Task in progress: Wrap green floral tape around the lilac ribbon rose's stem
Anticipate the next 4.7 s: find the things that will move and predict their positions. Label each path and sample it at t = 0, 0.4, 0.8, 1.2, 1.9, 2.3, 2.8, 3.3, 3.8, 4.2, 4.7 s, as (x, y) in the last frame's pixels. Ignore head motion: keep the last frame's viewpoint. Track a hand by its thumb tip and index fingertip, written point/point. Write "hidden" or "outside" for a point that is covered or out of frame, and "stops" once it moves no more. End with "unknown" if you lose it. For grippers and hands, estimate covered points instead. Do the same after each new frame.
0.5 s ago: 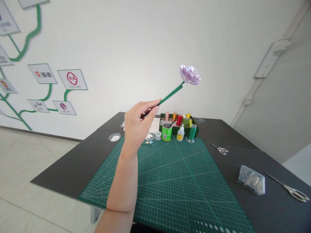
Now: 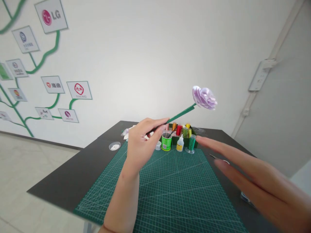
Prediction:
lilac ribbon rose with green stem: (190, 108) (203, 113) (203, 114) (201, 114) (190, 143) (202, 162) (218, 185) (220, 182) (203, 167) (200, 183) (200, 120)
thin green wrapping strand: hidden hidden hidden hidden hidden outside (255, 232) (251, 223) (247, 216) (245, 211) (243, 206)
left hand: (164, 126)/(170, 120) (173, 131)/(180, 125) (178, 130)/(184, 124) (175, 131)/(179, 127) (170, 144)/(173, 147) (173, 156)/(179, 161) (183, 172)/(184, 175) (182, 168)/(189, 168) (177, 161)/(181, 163) (172, 168)/(179, 172) (176, 133)/(180, 129)
right hand: (217, 167)/(203, 143) (179, 127)/(177, 116) (181, 129)/(179, 128) (182, 132)/(178, 132) (202, 143)/(198, 142) (220, 131)/(208, 130) (209, 131)/(197, 128) (203, 131)/(190, 126) (215, 130)/(198, 124) (218, 128)/(206, 127) (200, 129)/(190, 123)

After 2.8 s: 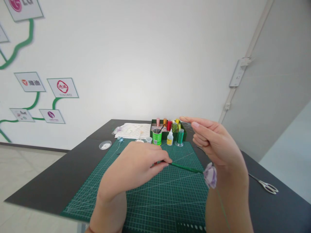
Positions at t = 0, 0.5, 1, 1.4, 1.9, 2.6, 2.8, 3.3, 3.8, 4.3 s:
lilac ribbon rose with green stem: (196, 170) (197, 167) (184, 156) (182, 170) (181, 113) (181, 106) (180, 107) (175, 116) (184, 153) (191, 168)
thin green wrapping strand: (221, 204) (220, 198) (218, 193) (217, 189) (215, 186) (202, 196) (204, 198) (215, 197) (222, 198) hidden
left hand: (166, 162)/(168, 165) (166, 158)/(172, 158) (161, 153)/(166, 154) (158, 160)/(164, 163) (160, 126)/(164, 123) (162, 123)/(164, 118) (161, 124)/(164, 120) (158, 126)/(162, 123) (160, 150)/(167, 152) (161, 160)/(166, 164)
right hand: (188, 122)/(179, 121) (184, 123)/(174, 120) (193, 122)/(180, 117) (198, 120)/(189, 120) (182, 122)/(174, 117) (167, 124)/(164, 127) (170, 128)/(164, 131) (173, 132)/(169, 138) (195, 129)/(186, 129) (189, 123)/(179, 119)

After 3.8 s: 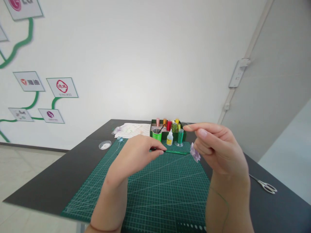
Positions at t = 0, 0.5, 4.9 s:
lilac ribbon rose with green stem: (184, 153) (191, 168) (157, 107)
left hand: (161, 150)/(167, 152) (162, 160)/(167, 164) (142, 118)/(147, 114)
right hand: (195, 129)/(187, 129) (189, 124)/(179, 119) unknown

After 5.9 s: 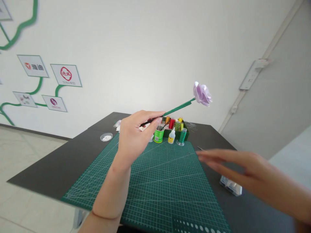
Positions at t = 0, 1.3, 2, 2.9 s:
lilac ribbon rose with green stem: (187, 104) (202, 108) (188, 111) (199, 163)
left hand: (159, 119)/(166, 114) (176, 124)/(178, 120) (168, 122)/(171, 120) (172, 152)/(175, 158)
right hand: (199, 157)/(188, 146) (181, 124)/(177, 126) (182, 137)/(176, 140) (199, 124)/(194, 119)

